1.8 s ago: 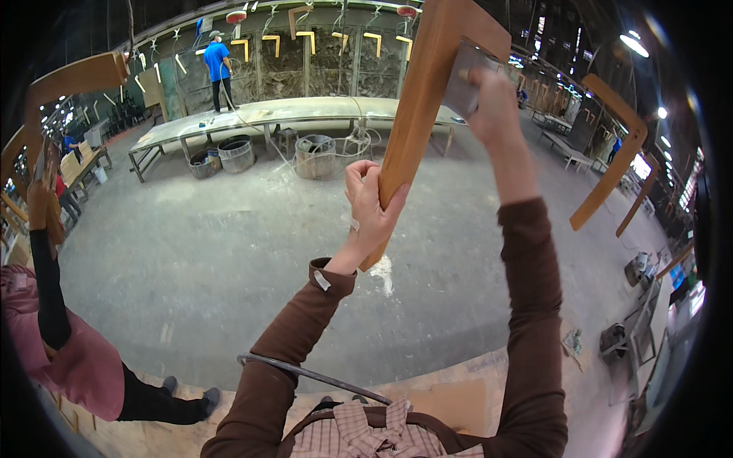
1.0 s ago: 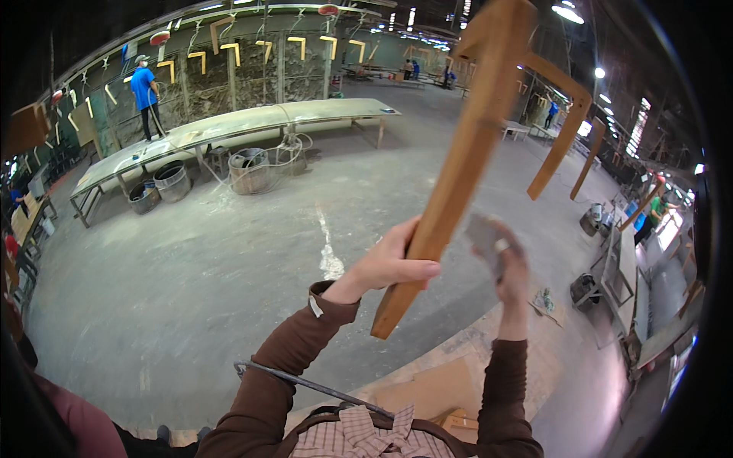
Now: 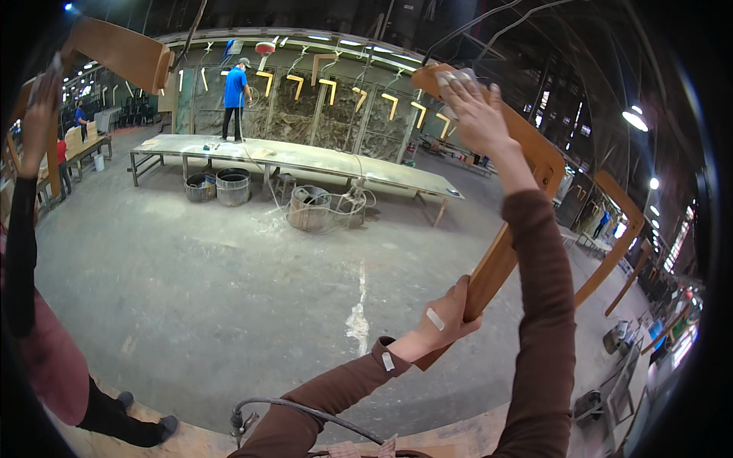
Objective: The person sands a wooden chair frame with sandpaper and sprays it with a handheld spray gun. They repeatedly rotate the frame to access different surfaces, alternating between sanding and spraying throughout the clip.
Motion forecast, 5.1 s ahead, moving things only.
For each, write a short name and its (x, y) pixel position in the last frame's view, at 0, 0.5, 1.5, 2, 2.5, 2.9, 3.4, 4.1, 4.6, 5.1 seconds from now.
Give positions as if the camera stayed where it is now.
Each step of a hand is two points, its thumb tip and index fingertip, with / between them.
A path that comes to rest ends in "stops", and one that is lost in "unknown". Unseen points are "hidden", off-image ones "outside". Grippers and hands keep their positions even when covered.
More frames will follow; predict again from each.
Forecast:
L-shaped wooden chair frame: (504, 246) (512, 231) (549, 240) (551, 264) (557, 259) (544, 263) (584, 256) (583, 257) (571, 282) (571, 282)
gray sandpaper: (458, 89) (538, 156) (530, 256) (576, 186) (429, 398) (422, 412) (413, 415) (407, 411) (362, 399) (314, 396)
left hand: (481, 314)/(467, 276) (483, 319)/(472, 280) (493, 324)/(484, 289) (501, 335)/(496, 314) (497, 314)/(508, 317) (486, 300)/(498, 322) (496, 327)/(496, 348) (462, 315)/(471, 335) (358, 311)/(359, 298) (153, 262)/(139, 244)
right hand: (454, 108)/(446, 78) (528, 174)/(526, 141) (515, 270)/(532, 241) (550, 198)/(568, 172) (417, 403)/(429, 387) (419, 417)/(423, 407) (412, 420)/(412, 413) (401, 408)/(401, 403) (360, 393)/(356, 390) (313, 391)/(305, 384)

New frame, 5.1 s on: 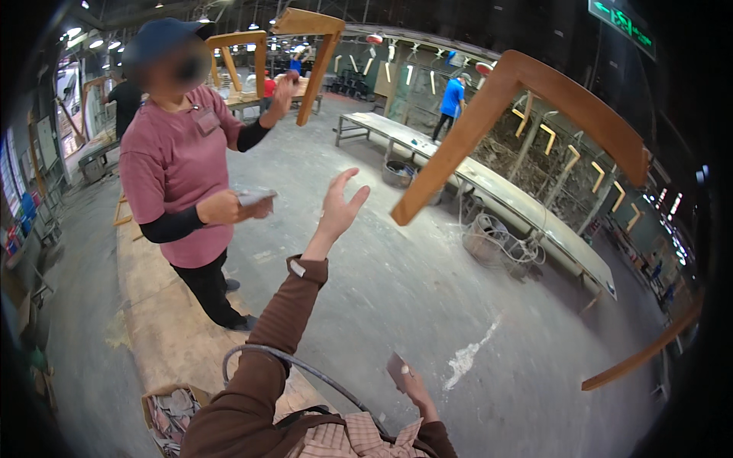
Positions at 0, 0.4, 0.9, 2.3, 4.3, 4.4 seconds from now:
L-shaped wooden chair frame: (467, 129) (467, 129) (522, 174) (523, 187) (546, 209) (546, 213)
gray sandpaper: (399, 371) (471, 341) (568, 245) (563, 122) (666, 206) (658, 196)
left hand: (368, 189)/(361, 173) (469, 242)/(466, 223) (473, 265)/(478, 244) (462, 293)/(467, 269) (464, 304)/(471, 279) (464, 308)/(471, 282)
right hand: (404, 365)/(400, 359) (484, 343)/(481, 329) (557, 269)/(567, 231) (559, 164)/(548, 138) (662, 218)/(661, 188) (657, 207)/(654, 179)

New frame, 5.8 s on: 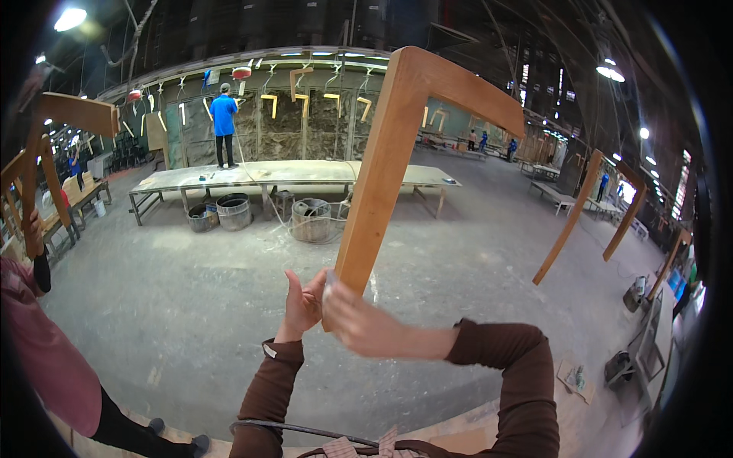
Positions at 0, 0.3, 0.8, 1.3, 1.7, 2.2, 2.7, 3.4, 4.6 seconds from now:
L-shaped wooden chair frame: (379, 177) (360, 170) (352, 166) (370, 174) (371, 162) (378, 166) (386, 177) (460, 164) (460, 164)
gray sandpaper: (331, 292) (388, 288) (383, 166) (388, 201) (432, 200) (491, 119) (454, 262) (351, 389) (374, 383)
long-nozzle spray gun with hose: (236, 428) (236, 428) (236, 428) (236, 428) (236, 428) (236, 428) (236, 428) (345, 390) (364, 332)
left hand: (288, 266)/(339, 267) (333, 282)/(332, 260) (334, 273)/(333, 261) (348, 278)/(341, 261) (341, 279)/(336, 260) (341, 281)/(334, 266) (353, 276)/(349, 257) (321, 394)/(345, 393) (368, 354)/(370, 339)
right hand: (349, 329)/(338, 310) (394, 299)/(367, 292) (374, 183)/(367, 163) (378, 222)/(375, 204) (443, 203)/(433, 184) (518, 106)/(492, 103) (475, 266)/(455, 254) (343, 366)/(334, 382) (367, 383)/(375, 345)

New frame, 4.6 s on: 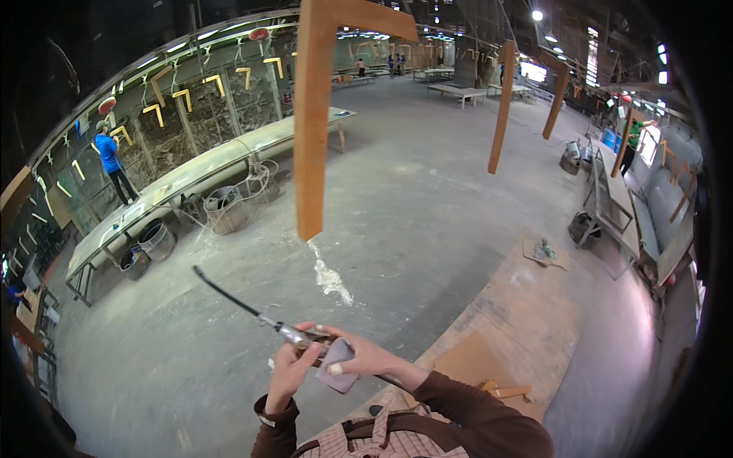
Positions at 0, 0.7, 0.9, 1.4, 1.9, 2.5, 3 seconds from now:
L-shaped wooden chair frame: (312, 109) (312, 109) (339, 100) (321, 105) (320, 103) (348, 95) (348, 95)
L-shaped wooden chair frame: (11, 206) (11, 206) (11, 206) (11, 206) (11, 206) (11, 206) (97, 172)
gray sandpaper: (338, 366) (427, 334) (424, 334) (458, 204) (446, 256) (426, 340) (348, 333)
long-nozzle spray gun with hose: (293, 334) (425, 290) (422, 289) (462, 143) (435, 209) (393, 324) (292, 319)
left hand: (316, 344)/(312, 326) (338, 224)/(324, 204) (345, 198)/(337, 188) (335, 207)/(326, 197) (326, 205)/(316, 188) (309, 239)/(304, 233) (117, 181)/(104, 173)
right hand: (330, 371)/(320, 327) (415, 321)/(419, 306) (415, 315)/(419, 306) (455, 166)/(459, 160) (436, 239)/(437, 231) (409, 332)/(413, 329) (326, 324)/(329, 314)

